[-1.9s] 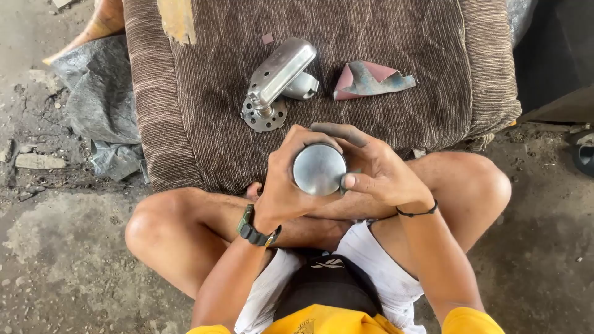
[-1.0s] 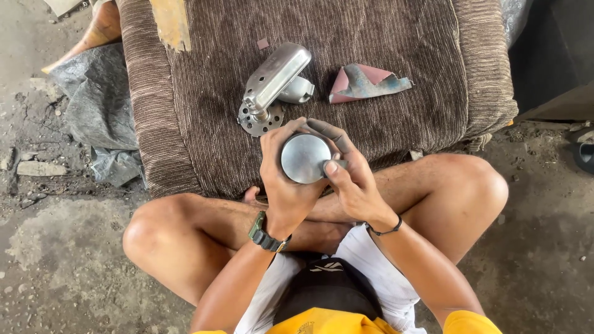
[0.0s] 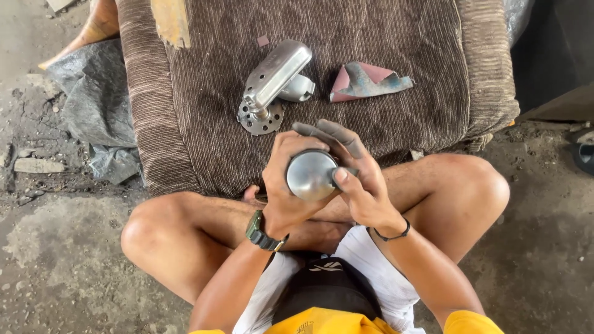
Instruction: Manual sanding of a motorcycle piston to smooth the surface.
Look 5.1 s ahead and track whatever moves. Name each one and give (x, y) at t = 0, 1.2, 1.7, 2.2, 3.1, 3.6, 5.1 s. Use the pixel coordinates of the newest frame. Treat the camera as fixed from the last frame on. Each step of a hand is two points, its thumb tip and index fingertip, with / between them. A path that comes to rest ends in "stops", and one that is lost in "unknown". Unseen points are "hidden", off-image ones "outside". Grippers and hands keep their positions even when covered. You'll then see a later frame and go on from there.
small gray sandpaper scrap: (343, 173) (344, 173) (344, 173) (337, 184) (342, 165) (338, 177) (336, 182)
right hand: (342, 170)/(324, 121) (342, 171)/(331, 113) (341, 172)/(329, 118) (330, 180)/(328, 115) (344, 164)/(327, 114) (328, 179)/(315, 123) (329, 183)/(318, 129)

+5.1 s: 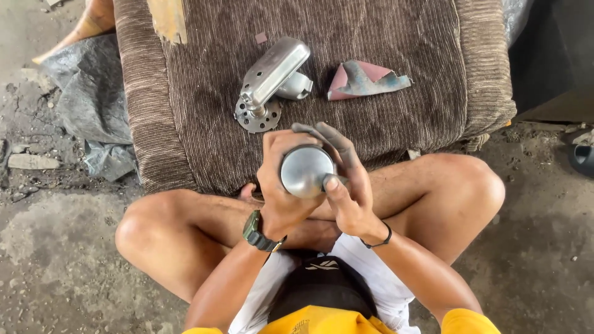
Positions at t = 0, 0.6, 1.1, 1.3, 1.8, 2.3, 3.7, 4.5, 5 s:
small gray sandpaper scrap: (332, 180) (325, 183) (325, 167) (324, 183) (329, 175) (332, 171) (330, 168) (326, 171) (317, 183)
left hand: (339, 173)/(314, 144) (338, 178)/(310, 142) (338, 161)/(310, 141) (339, 178)/(312, 141) (336, 163)/(314, 142) (339, 168)/(315, 144) (339, 162)/(315, 142) (337, 163)/(315, 144) (330, 188)/(312, 139)
right hand: (325, 180)/(315, 127) (321, 182)/(316, 119) (329, 163)/(315, 119) (317, 186)/(314, 126) (333, 171)/(322, 121) (336, 171)/(319, 122) (331, 167)/(312, 127) (323, 170)/(308, 131) (309, 188)/(312, 130)

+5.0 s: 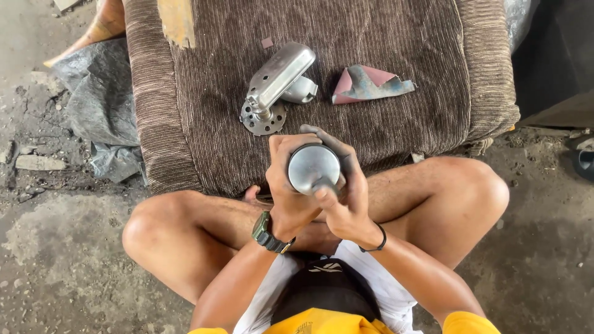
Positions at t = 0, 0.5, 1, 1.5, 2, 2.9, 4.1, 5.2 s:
small gray sandpaper scrap: (322, 186) (321, 192) (334, 187) (339, 177) (340, 164) (339, 180) hidden hidden
left hand: (335, 192)/(317, 143) (335, 195)/(318, 145) (347, 179)/(320, 151) (340, 170)/(321, 147) (345, 169)/(322, 149) (342, 174)/(321, 148) (340, 166)/(317, 141) (350, 177)/(326, 140)
right hand: (315, 191)/(317, 134) (308, 198)/(318, 135) (328, 193)/(319, 140) (342, 174)/(319, 140) (342, 162)/(315, 142) (339, 179)/(316, 139) (348, 174)/(333, 147) (369, 202)/(342, 174)

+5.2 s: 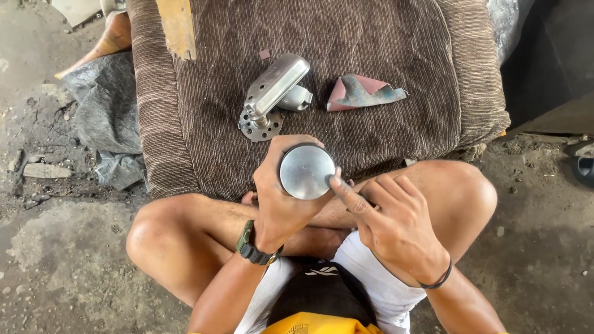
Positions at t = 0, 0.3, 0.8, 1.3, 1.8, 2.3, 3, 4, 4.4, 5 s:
round silver metal piston: (307, 172) (308, 170) (305, 156) (303, 153) (299, 160) (304, 168) (304, 172) (309, 177) (311, 180) (311, 181)
small gray sandpaper scrap: hidden (360, 174) (339, 149) (322, 149) (318, 157) (319, 161) (313, 183) (311, 191) (310, 191) (310, 185)
left hand: (338, 179)/(313, 144) (335, 178)/(317, 144) (331, 171)/(315, 129) (329, 172)/(315, 130) (326, 181)/(315, 137) (325, 189)/(320, 144) (324, 192)/(319, 148) (319, 196)/(320, 155) (325, 198)/(322, 156) (326, 199)/(322, 154)
right hand: (358, 203)/(331, 176) (351, 176)/(350, 138) (335, 152)/(338, 123) (320, 174)/(319, 141) (330, 164)/(319, 158) (331, 176)/(319, 170) (329, 193)/(310, 184) (321, 209)/(306, 192) (328, 225)/(304, 192) (327, 220)/(302, 186)

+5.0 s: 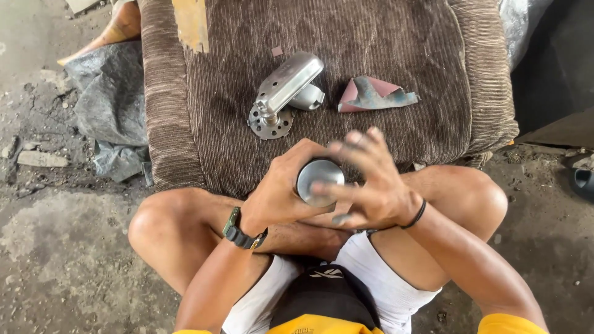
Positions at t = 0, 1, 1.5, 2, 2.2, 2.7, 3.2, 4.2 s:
small gray sandpaper scrap: (318, 187) (319, 173) (324, 172) (320, 184) (322, 176) (325, 171) (316, 187) (310, 196)
left hand: (333, 202)/(332, 157) (338, 197)/(332, 158) (339, 194)/(332, 158) (335, 193)/(333, 157) (335, 193)/(334, 157) (336, 192)/(330, 153) (338, 184)/(330, 152) (335, 177)/(328, 153)
right hand: (333, 222)/(310, 188) (340, 212)/(314, 170) (346, 203)/(321, 170) (337, 204)/(311, 182) (340, 199)/(317, 176) (337, 198)/(317, 172) (335, 210)/(309, 189) (325, 212)/(304, 199)

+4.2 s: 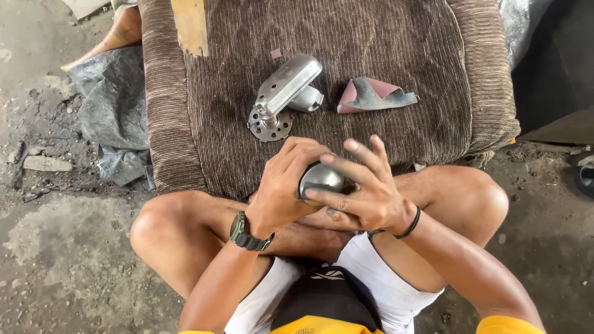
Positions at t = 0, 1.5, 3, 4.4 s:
round silver metal piston: (322, 185) (321, 187) (315, 189) (309, 184)
small gray sandpaper scrap: (313, 196) (326, 171) (325, 192) (326, 182)
left hand: (338, 177)/(331, 154) (339, 189)/(335, 158) (340, 192)/(328, 160) (336, 194)/(324, 160)
right hand: (328, 212)/(307, 199) (344, 194)/(320, 173) (346, 215)/(318, 196) (345, 207)/(321, 187)

